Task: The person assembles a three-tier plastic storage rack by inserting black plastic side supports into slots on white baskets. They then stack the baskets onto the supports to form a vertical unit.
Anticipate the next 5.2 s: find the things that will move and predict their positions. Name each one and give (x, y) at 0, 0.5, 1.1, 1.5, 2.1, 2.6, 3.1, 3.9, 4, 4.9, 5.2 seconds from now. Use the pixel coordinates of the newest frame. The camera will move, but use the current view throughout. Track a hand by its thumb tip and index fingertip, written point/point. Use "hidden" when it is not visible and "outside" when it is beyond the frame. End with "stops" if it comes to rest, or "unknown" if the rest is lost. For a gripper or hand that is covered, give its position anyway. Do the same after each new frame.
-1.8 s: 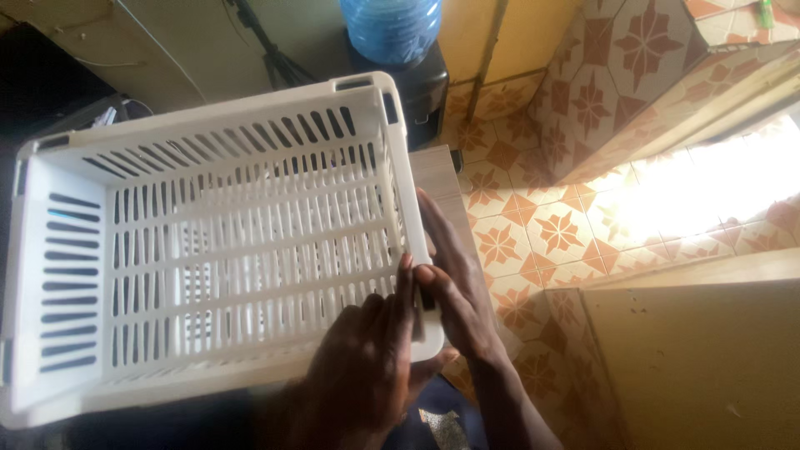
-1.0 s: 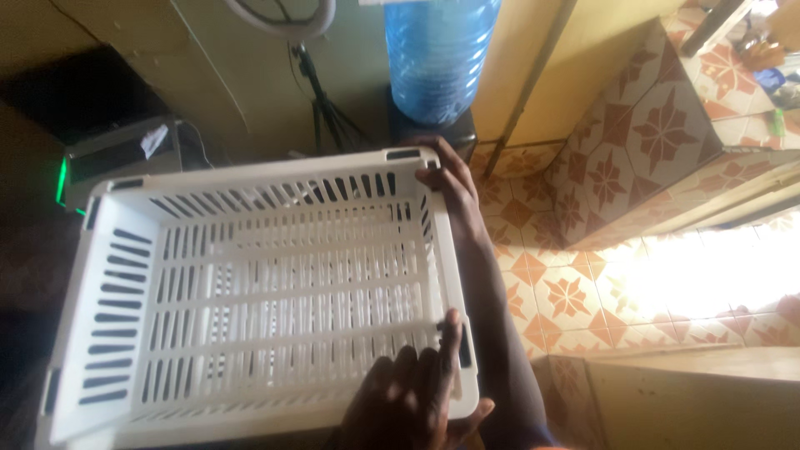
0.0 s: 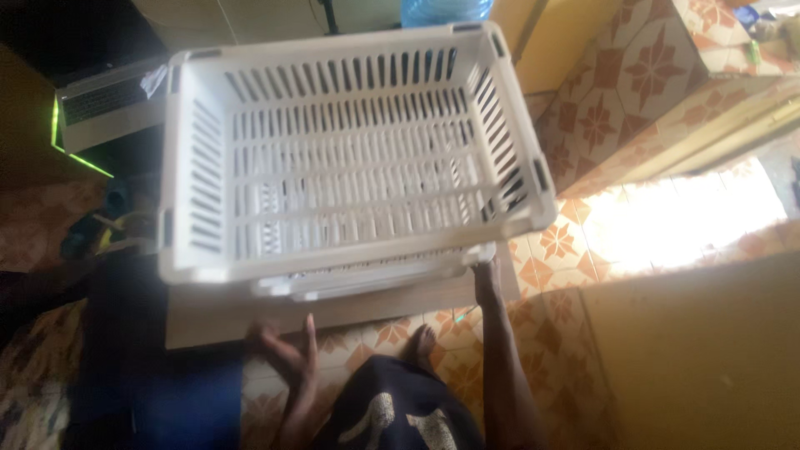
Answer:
three-tier white and black plastic rack: (356, 181) (375, 184) (354, 182) (351, 182) (359, 183) (375, 183) (383, 168) (392, 177) (392, 182) (415, 177) (424, 176)
left hand: (311, 316)/(272, 311) (291, 290)/(287, 286) (265, 271)/(251, 255) (264, 274)/(249, 259) (337, 319)/(326, 296) (407, 319)/(391, 309) (337, 299)/(310, 298) (347, 265)/(304, 254) (347, 264)/(303, 251) (379, 285)/(350, 276) (339, 297)/(343, 279)
right hand: (481, 246)/(479, 238) (466, 270)/(467, 260) (460, 245)/(465, 239) (456, 250)/(462, 240) (459, 196)/(455, 190) (425, 267)/(449, 244) (396, 306)/(403, 292) (433, 278)/(427, 273) (432, 277)/(425, 274) (358, 294)/(388, 275) (364, 293)/(404, 269)

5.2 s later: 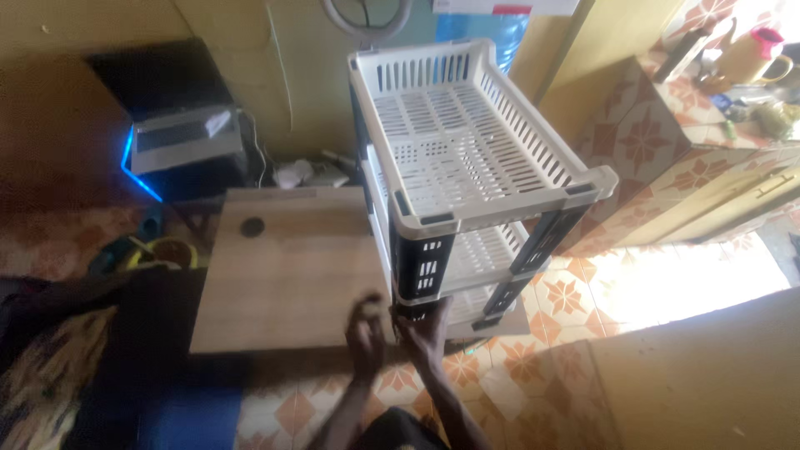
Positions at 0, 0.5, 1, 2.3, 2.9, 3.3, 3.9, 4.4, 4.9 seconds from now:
three-tier white and black plastic rack: (460, 206) (440, 216) (392, 218) (377, 222) (400, 208) (403, 207) (363, 220) (379, 211) (386, 215)
left hand: (375, 309)/(377, 296) (366, 218)/(355, 193) (310, 268)/(281, 243) (344, 329)/(325, 322) (314, 313)/(309, 306) (317, 236)/(299, 216) (357, 338)/(348, 344) (434, 341)/(427, 323) (278, 219)/(265, 203)
right hand: (396, 311)/(434, 291) (445, 355)/(476, 304) (471, 316)/(480, 277) (477, 248)/(478, 237) (380, 328)/(428, 297) (354, 336)/(393, 305) (435, 313)/(441, 295) (433, 327)/(454, 309) (417, 337)/(442, 318)

